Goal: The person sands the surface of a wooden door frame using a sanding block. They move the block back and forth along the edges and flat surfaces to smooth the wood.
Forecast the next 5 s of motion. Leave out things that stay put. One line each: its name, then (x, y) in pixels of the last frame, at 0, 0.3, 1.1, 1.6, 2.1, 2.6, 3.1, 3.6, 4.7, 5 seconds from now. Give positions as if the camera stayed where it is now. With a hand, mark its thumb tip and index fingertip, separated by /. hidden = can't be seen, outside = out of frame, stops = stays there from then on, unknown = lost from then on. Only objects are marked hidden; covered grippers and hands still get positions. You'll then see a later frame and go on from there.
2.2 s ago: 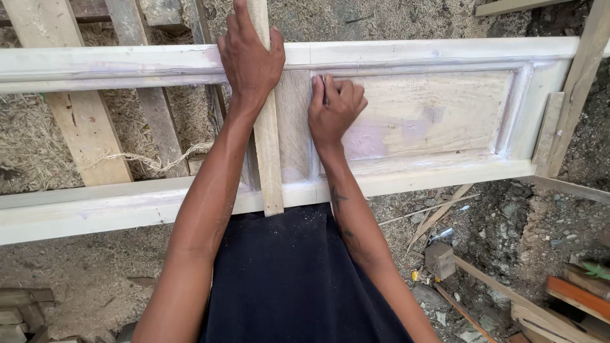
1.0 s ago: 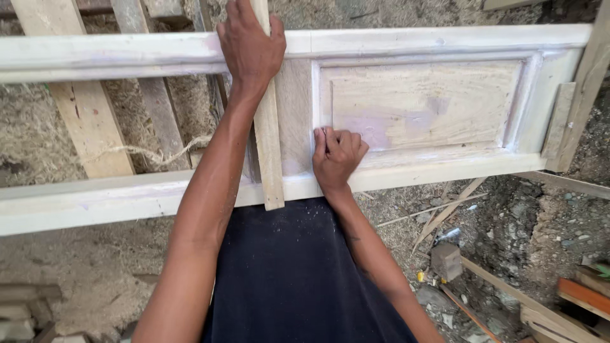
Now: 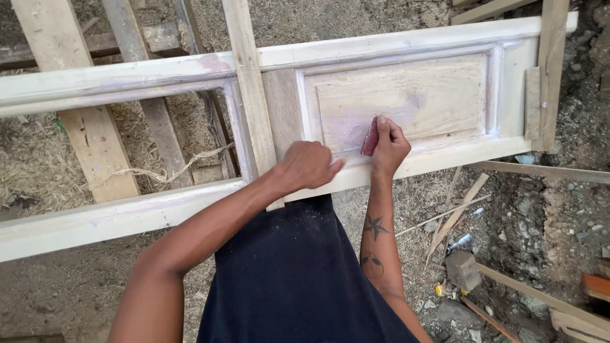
folded dark red sandpaper: (370, 137) (362, 138) (361, 109) (321, 77) (316, 77) (372, 69) (329, 74) (366, 70) (336, 73) (322, 75)
left hand: (336, 155)/(316, 153) (325, 125)/(311, 110) (325, 114)/(311, 79) (316, 83)/(323, 105) (308, 78)/(319, 92) (363, 68)/(372, 83) (319, 73)/(327, 86) (356, 68)/(364, 79) (321, 70)/(333, 82) (311, 71)/(325, 84)
right hand: (384, 120)/(381, 120) (372, 118)/(372, 118) (375, 95)/(373, 95) (335, 76)/(334, 80) (330, 69)/(329, 80) (385, 62)/(385, 69) (343, 67)/(342, 76) (378, 64)/(375, 71) (344, 66)/(345, 74) (334, 70)/(337, 78)

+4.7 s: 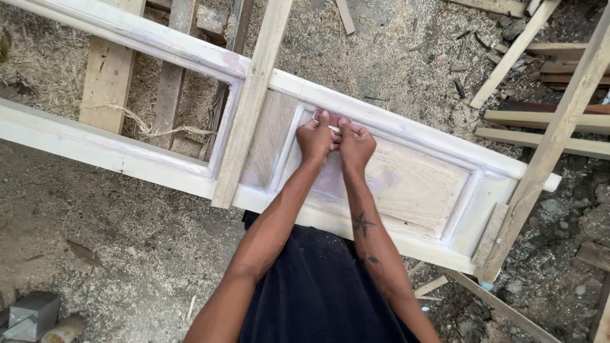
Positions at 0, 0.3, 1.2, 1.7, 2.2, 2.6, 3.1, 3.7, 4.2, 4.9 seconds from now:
folded dark red sandpaper: (334, 120) (321, 115) (335, 113) (325, 111) (313, 106) (324, 106) (310, 100) hidden hidden hidden
left hand: (323, 110)/(328, 126) (313, 107)/(320, 123) (248, 113)/(220, 109) (256, 111)/(222, 114) (256, 110)/(228, 117) (256, 110)/(227, 116) (256, 109)/(229, 117) (258, 109)/(226, 114) (258, 111)/(229, 117) (257, 111)/(230, 119)
right hand: (342, 118)/(341, 124) (333, 116)/(332, 124) (334, 109)/(332, 101) (323, 111)/(324, 89) (314, 109)/(315, 88) (321, 108)/(322, 93) (311, 102)/(310, 88) (333, 111)/(332, 101) (337, 113)/(335, 102) (320, 105)/(315, 93)

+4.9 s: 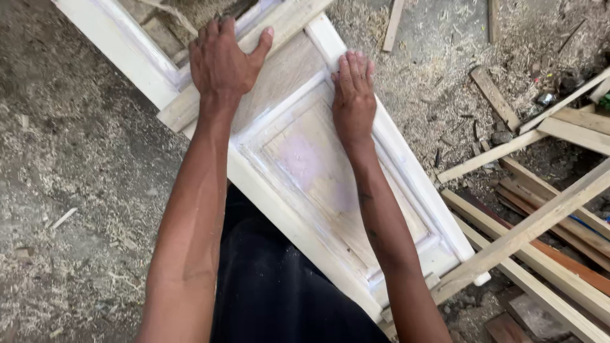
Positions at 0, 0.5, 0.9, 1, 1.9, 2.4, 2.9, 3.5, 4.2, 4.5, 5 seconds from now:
folded dark red sandpaper: hidden (368, 118) (347, 81) (352, 85) (355, 83) hidden hidden hidden (334, 76) (336, 75) (340, 75)
left hand: (271, 36)/(232, 24) (271, 29)/(232, 17) (270, 31)/(231, 21) (270, 31)/(229, 18) (271, 29)/(230, 16) (270, 27)/(230, 12) (271, 29)/(229, 10) (272, 30)/(233, 19) (272, 34)/(234, 23) (269, 34)/(228, 16) (269, 29)/(228, 14)
right hand: (341, 78)/(344, 61) (354, 108)/(372, 108) (333, 74)/(352, 75) (334, 73)/(351, 76) (340, 74)/(350, 75) (331, 63)/(341, 66) (339, 77)/(348, 79) (349, 96)/(359, 96) (327, 76)/(339, 76) (328, 79)/(341, 88) (327, 68)/(339, 74)

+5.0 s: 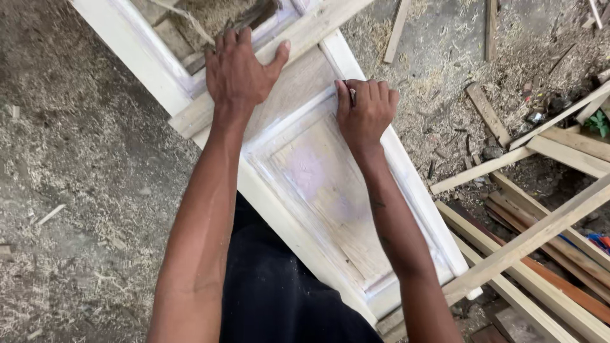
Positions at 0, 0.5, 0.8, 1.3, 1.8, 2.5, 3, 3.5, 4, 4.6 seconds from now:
folded dark red sandpaper: (351, 93) (342, 101) (346, 105) (336, 106) (344, 93) (342, 94) (346, 139) (338, 100) (336, 96) hidden
left hand: (284, 46)/(244, 29) (286, 49)/(247, 34) (286, 48)/(246, 35) (287, 49)/(248, 37) (287, 48)/(248, 34) (287, 48)/(248, 34) (289, 48)/(249, 36) (288, 57)/(262, 25) (285, 59)/(277, 35) (367, 25)/outside
right hand: (338, 85)/(349, 92) (336, 95)/(342, 95) (341, 102)/(344, 96) (335, 108)/(337, 103) (338, 96)/(341, 90) (341, 95)/(347, 92) (344, 139)/(350, 134) (321, 105)/(339, 92) (307, 94)/(335, 92) (310, 97)/(333, 90)

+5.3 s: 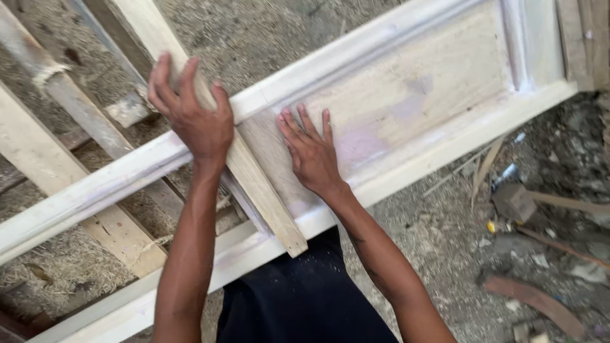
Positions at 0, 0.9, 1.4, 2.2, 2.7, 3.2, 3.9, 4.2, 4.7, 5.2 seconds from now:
folded dark red sandpaper: hidden hidden hidden hidden (296, 146) (282, 131) (271, 121) (268, 123) (264, 116) (266, 123)
right hand: (291, 145)/(280, 121) (132, 338)/(104, 311) outside/(104, 335) (209, 195)/(190, 168) (301, 173)/(298, 151) (284, 137)/(283, 120) (262, 141)/(283, 113) (260, 139)/(282, 116) (263, 135)/(280, 122) (264, 136)/(281, 117)

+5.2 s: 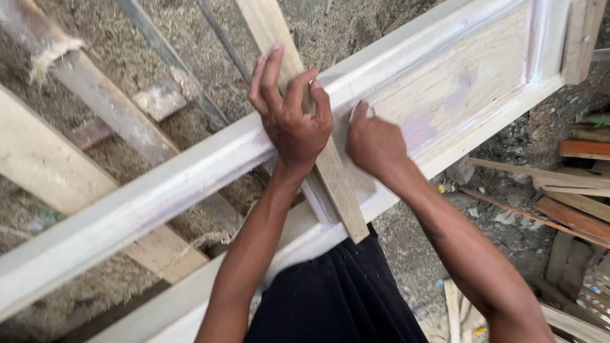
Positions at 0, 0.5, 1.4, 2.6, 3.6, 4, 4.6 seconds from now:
folded dark red sandpaper: (355, 112) (354, 104) hidden hidden (386, 145) (442, 196) (470, 215)
left hand: (313, 79)/(314, 67) (314, 81)/(315, 70) (311, 84)/(314, 74) (314, 86)/(316, 77) (310, 80)/(313, 70) (410, 173)/(376, 165) (398, 129)/(376, 104)
right hand: (356, 126)/(370, 106) (355, 129)/(370, 103) (353, 137)/(365, 107) (350, 129)/(364, 101) (389, 151)/(379, 134) (439, 198)/(437, 179) (473, 217)/(469, 201)

